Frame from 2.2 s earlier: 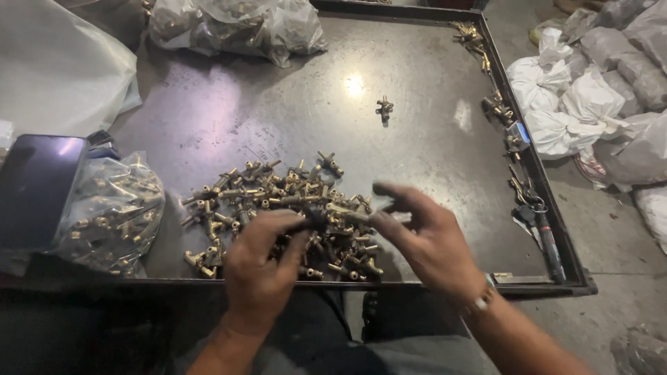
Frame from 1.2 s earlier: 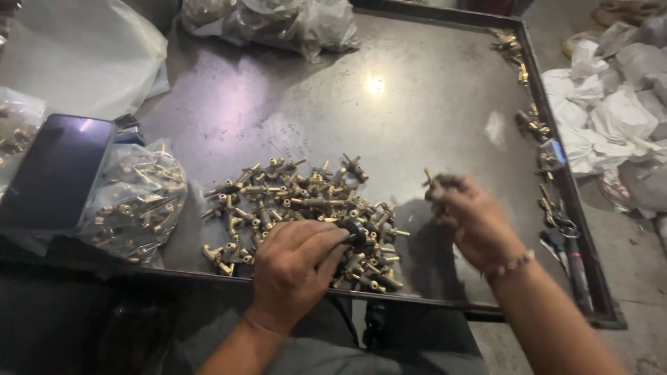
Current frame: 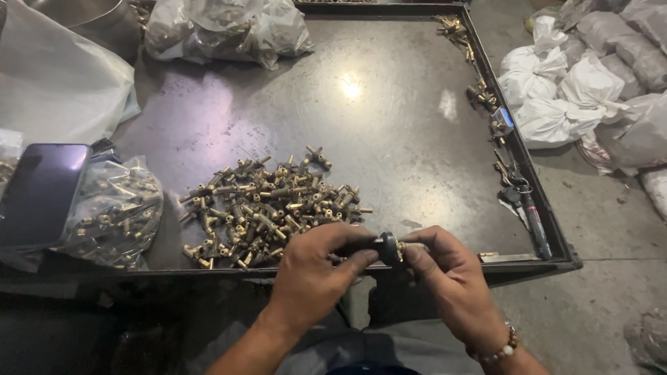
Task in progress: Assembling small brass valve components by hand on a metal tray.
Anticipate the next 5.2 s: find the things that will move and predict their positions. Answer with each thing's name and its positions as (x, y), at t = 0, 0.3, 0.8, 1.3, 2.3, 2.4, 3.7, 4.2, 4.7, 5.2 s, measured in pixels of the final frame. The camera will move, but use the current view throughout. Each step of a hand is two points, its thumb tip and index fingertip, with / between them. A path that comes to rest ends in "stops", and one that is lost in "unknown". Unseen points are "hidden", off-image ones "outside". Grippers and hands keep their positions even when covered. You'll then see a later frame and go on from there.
black knob tool: (387, 249) (386, 256) (307, 222) (311, 212) (318, 205) (318, 202) (297, 198) (303, 202) (310, 200) (344, 216)
small brass valve: (409, 250) (404, 260) (358, 191) hidden hidden hidden hidden hidden hidden hidden
small brass valve: (317, 158) (317, 158) (317, 158) (317, 158) (317, 158) (317, 158) hidden (310, 157) (349, 167) (367, 215)
pile of brass valves: (269, 210) (269, 210) (269, 210) (269, 210) (253, 204) (250, 202) (243, 200) (247, 205) stops
left hand: (373, 255)/(373, 239) (368, 270)/(374, 256) (296, 234)/(288, 220) (304, 223)/(297, 212) (309, 219)/(303, 206) (309, 219)/(301, 205) (291, 206)/(286, 192) (305, 211)/(295, 196) (305, 211)/(298, 200) (334, 225)/(328, 212)
right hand: (411, 253)/(402, 247) (414, 251)/(401, 259) (384, 203)/(369, 190) (373, 239)/(378, 196) (322, 246)/(321, 183) (317, 241)/(317, 183) (312, 201)/(309, 186) (305, 161)/(320, 157) (352, 165)/(353, 164) (376, 208)/(365, 217)

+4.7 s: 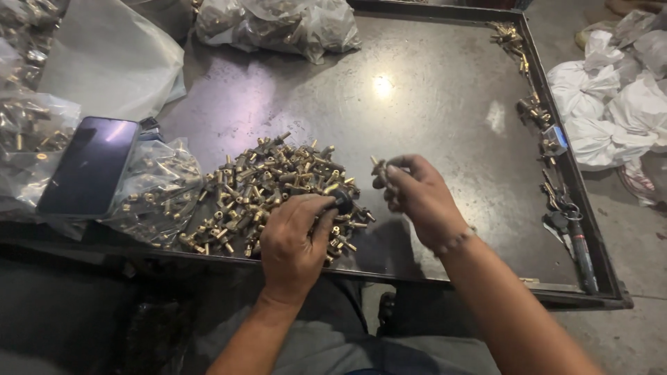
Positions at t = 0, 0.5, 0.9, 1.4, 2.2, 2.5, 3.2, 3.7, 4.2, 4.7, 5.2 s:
black knob tool: (341, 200) (374, 221) (379, 223) (389, 230) (387, 236) (385, 231) (381, 227) (384, 232) (388, 231) (364, 242) (383, 238)
small brass valve: (381, 171) (398, 222) (401, 227) (403, 232) (403, 242) (401, 237) (403, 233) (403, 234) (400, 236) (390, 245) (395, 241)
left hand: (335, 210)/(328, 199) (362, 228)/(358, 214) (368, 228)/(367, 217) (378, 239)/(380, 223) (377, 246)/(374, 231) (374, 233)/(372, 228) (373, 233)/(371, 214) (371, 241)/(374, 222) (382, 243)/(380, 226) (353, 228)/(357, 228) (365, 248)/(373, 231)
right hand: (385, 169)/(386, 168) (405, 216)/(393, 224) (412, 219)/(398, 222) (409, 218)/(396, 225) (402, 231)/(396, 237) (403, 229)/(395, 237) (397, 238)/(391, 228) (397, 242)/(392, 226) (400, 233)/(391, 236) (381, 256)/(379, 247) (397, 235)/(388, 239)

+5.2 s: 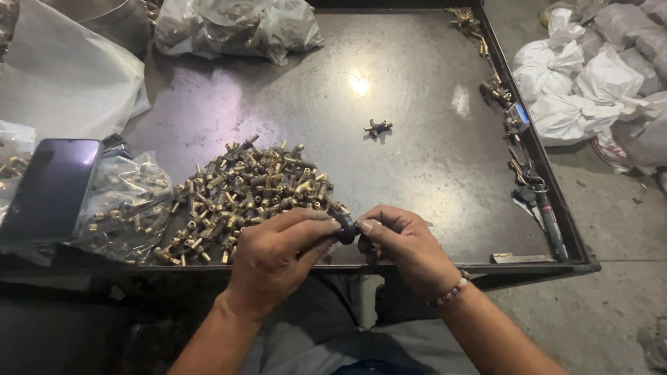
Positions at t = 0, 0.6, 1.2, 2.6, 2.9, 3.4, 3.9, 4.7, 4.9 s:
black knob tool: (344, 228) (313, 224) (325, 228) (368, 235) (342, 224) (338, 216) (336, 215) (366, 229) (358, 235)
small brass valve: (377, 128) (377, 128) (375, 170) (386, 239) (340, 159) hidden hidden hidden hidden
small brass valve: hidden hidden (369, 86) (369, 86) (369, 86) (374, 80) (385, 159) (389, 227) (379, 232)
left hand: (328, 240)/(333, 222) (307, 234)/(299, 222) (318, 237)/(311, 224) (354, 247)/(356, 233) (332, 236)/(329, 223) (332, 234)/(328, 219) (333, 227)/(326, 217) (357, 237)/(355, 222) (348, 239)/(350, 228)
right hand: (365, 224)/(357, 229) (370, 128)/(369, 102) (385, 175)/(386, 166) (393, 225)/(387, 243) (363, 165)/(353, 156) (369, 85)/(383, 82) (383, 172)/(392, 172) (391, 231)/(389, 221) (382, 239)/(380, 228)

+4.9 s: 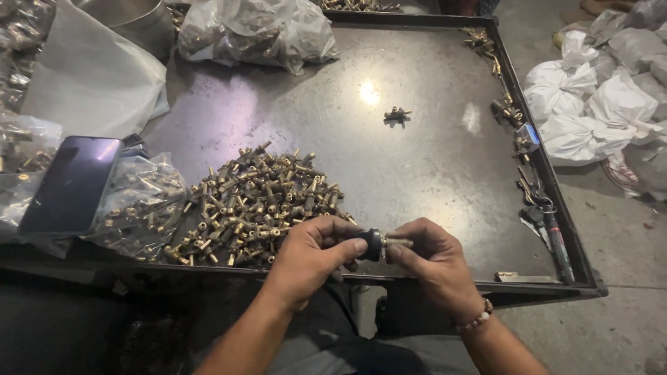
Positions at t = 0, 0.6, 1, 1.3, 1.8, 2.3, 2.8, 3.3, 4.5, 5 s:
black knob tool: (371, 245) (360, 230) (354, 226) (357, 226) (371, 235) (379, 256) (389, 247) (363, 232) (374, 239) (379, 238)
small brass valve: (394, 243) (336, 171) hidden hidden hidden hidden hidden hidden hidden hidden
small brass valve: (396, 116) (396, 116) (396, 120) (401, 163) (401, 239) (396, 254) (411, 251) hidden hidden hidden
small brass valve: hidden hidden hidden (397, 133) (397, 133) (397, 133) (397, 133) hidden (393, 240) (396, 241)
left hand: (361, 248)/(364, 237) (347, 242)/(346, 229) (346, 239)/(344, 229) (350, 237)/(347, 226) (362, 244)/(361, 231) (367, 258)/(370, 250) (379, 258)/(376, 247) (354, 244)/(351, 233) (364, 247)/(363, 232) (370, 245)/(368, 230)
right hand: (395, 250)/(393, 239) (370, 165)/(371, 146) (394, 122)/(397, 111) (396, 158)/(397, 161) (411, 240)/(407, 232) (403, 268)/(403, 255) (416, 246)/(408, 243) (375, 152)/(372, 125) (397, 241)/(391, 233) (399, 243)/(393, 235)

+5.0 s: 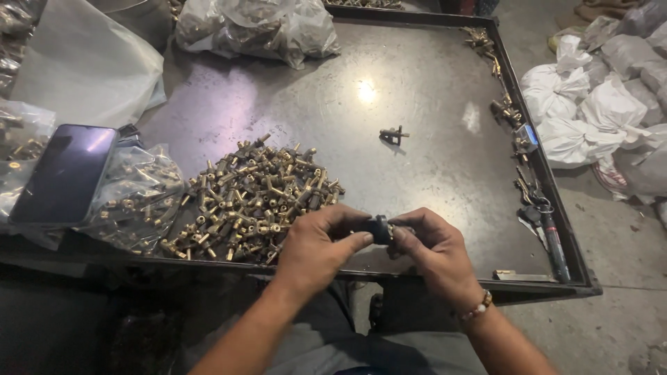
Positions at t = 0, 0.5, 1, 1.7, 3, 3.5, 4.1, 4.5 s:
black knob tool: (378, 230) (371, 220) (367, 222) (375, 223) (380, 233) (384, 233) (376, 230) (373, 221)
small brass valve: (395, 233) (375, 167) hidden hidden hidden hidden hidden hidden
small brass valve: (393, 135) (393, 135) (388, 129) (397, 194) (398, 233) (401, 236) hidden hidden
right hand: (398, 236)/(392, 228) (395, 176)/(387, 150) (385, 131)/(388, 124) (403, 193)/(398, 186) (399, 236)/(397, 229) (404, 236)/(396, 234) (373, 166)/(375, 143) (418, 154)/(420, 143)

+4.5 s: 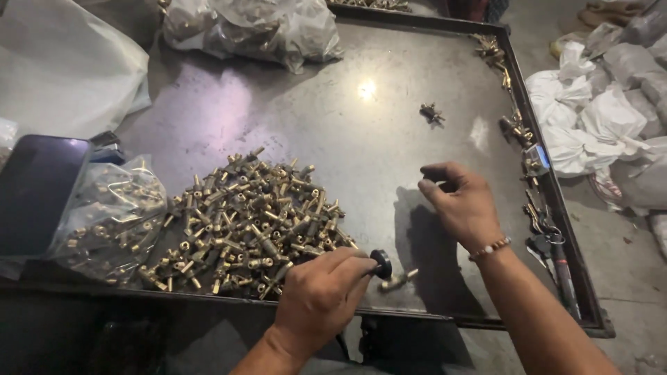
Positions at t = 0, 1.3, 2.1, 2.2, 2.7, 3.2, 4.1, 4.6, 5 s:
black knob tool: (380, 265) (387, 271) (401, 284) (393, 277) (407, 286) (378, 265) (374, 256) (380, 268) (386, 278)
small brass valve: (398, 280) (426, 262) (419, 283) (414, 286) (422, 290) hidden hidden hidden hidden
small brass valve: hidden hidden hidden hidden (404, 174) (402, 205) (399, 250) (398, 265) (399, 274)
left hand: (368, 275)/(369, 263) (377, 280)/(374, 265) (387, 292)/(391, 275) (379, 278)/(379, 261) (393, 293)/(396, 284) (366, 278)/(362, 267) (364, 268)/(357, 257) (371, 280)/(370, 264) (379, 285)/(378, 270)
right hand: (426, 181)/(428, 169) (436, 267)/(437, 262) (415, 288)/(408, 270) (409, 291)/(403, 275) (417, 281)/(408, 280) (359, 203)/(364, 155) (409, 252)/(404, 242) (407, 267)/(399, 259) (402, 277)/(396, 265)

